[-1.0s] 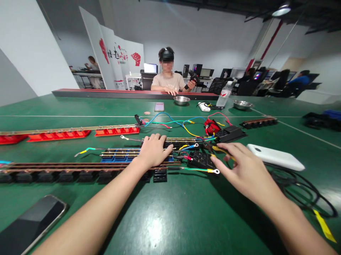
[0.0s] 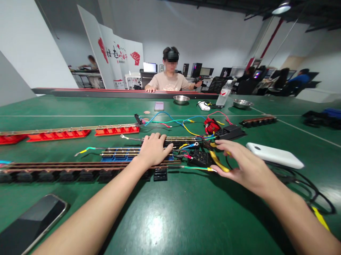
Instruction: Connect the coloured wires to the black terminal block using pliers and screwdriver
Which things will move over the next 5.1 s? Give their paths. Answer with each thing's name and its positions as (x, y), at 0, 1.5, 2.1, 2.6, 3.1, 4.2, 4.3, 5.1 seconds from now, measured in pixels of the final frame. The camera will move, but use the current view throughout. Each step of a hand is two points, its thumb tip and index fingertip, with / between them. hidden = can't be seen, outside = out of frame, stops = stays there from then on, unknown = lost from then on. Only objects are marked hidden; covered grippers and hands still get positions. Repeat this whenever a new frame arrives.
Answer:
yellow-handled pliers: (216, 152) (217, 154) (217, 153) (219, 150) (223, 147) (227, 143) (227, 143) (221, 145)
right hand: (215, 163)/(216, 150) (215, 158)/(211, 147) (220, 159)/(210, 148) (222, 156)/(218, 149) (218, 151)/(234, 145) (225, 148)/(240, 137) (224, 148)/(236, 137) (221, 151)/(221, 140)

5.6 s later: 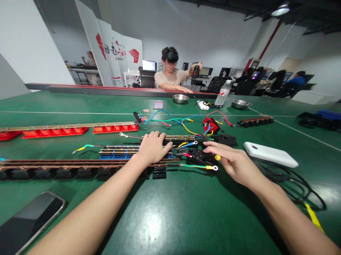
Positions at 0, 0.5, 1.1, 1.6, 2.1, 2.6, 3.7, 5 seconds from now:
yellow-handled pliers: (213, 149) (208, 152) (210, 150) (218, 145) (225, 143) (226, 141) (219, 140) (212, 143)
right hand: (220, 157)/(203, 152) (220, 160)/(198, 157) (217, 158)/(201, 154) (215, 152)/(220, 144) (224, 148)/(239, 138) (226, 145)/(235, 132) (218, 149)/(218, 138) (212, 150)/(208, 149)

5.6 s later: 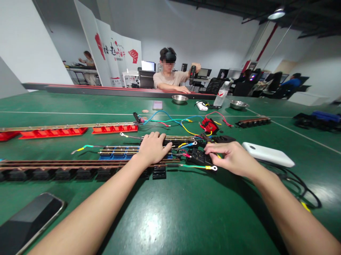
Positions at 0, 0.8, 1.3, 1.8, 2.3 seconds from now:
yellow-handled pliers: (211, 147) (212, 147) (219, 141) (223, 142) (220, 141)
right hand: (210, 156)/(206, 159) (207, 153)/(203, 146) (224, 134)/(220, 136) (241, 130)/(235, 137) (229, 132)/(225, 134)

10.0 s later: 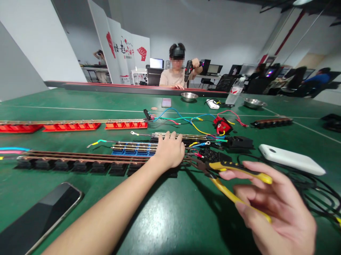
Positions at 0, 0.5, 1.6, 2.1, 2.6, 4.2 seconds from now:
yellow-handled pliers: (226, 177) hidden hidden (216, 192) (227, 190) (245, 173)
green wire with yellow sleeve and ring terminal: (214, 169) (214, 169) hidden (214, 161) (213, 163) (212, 168)

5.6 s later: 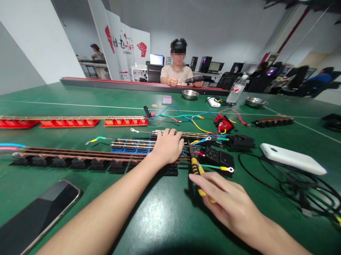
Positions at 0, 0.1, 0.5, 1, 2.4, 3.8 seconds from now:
yellow-handled pliers: (196, 169) (195, 169) (196, 167) (197, 166) (210, 159) (218, 166)
right hand: (208, 191)/(191, 178) (206, 192)/(188, 183) (210, 189)/(189, 191) (212, 189)/(189, 184) (211, 170)/(217, 157) (221, 185)/(221, 160)

